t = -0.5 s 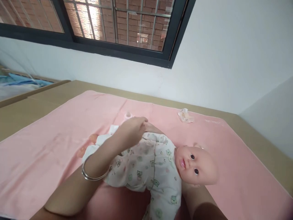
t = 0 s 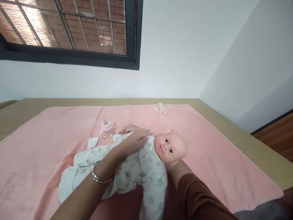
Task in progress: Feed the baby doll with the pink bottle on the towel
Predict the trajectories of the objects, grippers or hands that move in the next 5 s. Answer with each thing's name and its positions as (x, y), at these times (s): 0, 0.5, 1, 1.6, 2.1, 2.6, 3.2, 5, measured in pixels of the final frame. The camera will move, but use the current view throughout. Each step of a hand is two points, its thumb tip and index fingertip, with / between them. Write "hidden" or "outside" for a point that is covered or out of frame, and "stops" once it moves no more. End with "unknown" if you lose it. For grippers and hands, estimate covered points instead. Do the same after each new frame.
baby doll in white patterned pajamas: (134, 164) (133, 162) (133, 164) (132, 167) (126, 167) (126, 167) (126, 167) (132, 161)
pink baby bottle with handles: (108, 130) (108, 130) (108, 130) (108, 130) (108, 130) (104, 130) (111, 126) (160, 126)
left hand: (151, 139)/(152, 135) (152, 141)/(153, 137) (152, 142)/(153, 138) (143, 157)/(147, 147) (135, 169)/(142, 156) (150, 157)/(151, 147) (144, 159)/(146, 152) (129, 135)/(128, 131)
right hand: (146, 128)/(150, 129) (148, 124)/(147, 131) (174, 139)/(161, 141) (190, 130)/(188, 129) (160, 118)/(158, 111) (104, 122)/(100, 117) (113, 124)/(114, 121) (173, 134)/(176, 125)

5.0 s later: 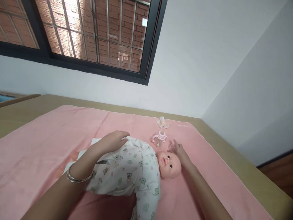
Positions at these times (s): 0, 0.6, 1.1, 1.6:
left hand: (130, 141)/(129, 137) (140, 146)/(139, 143) (136, 146)/(136, 142) (135, 147)/(134, 145)
right hand: (171, 148)/(175, 140) (172, 155)/(165, 153) unknown

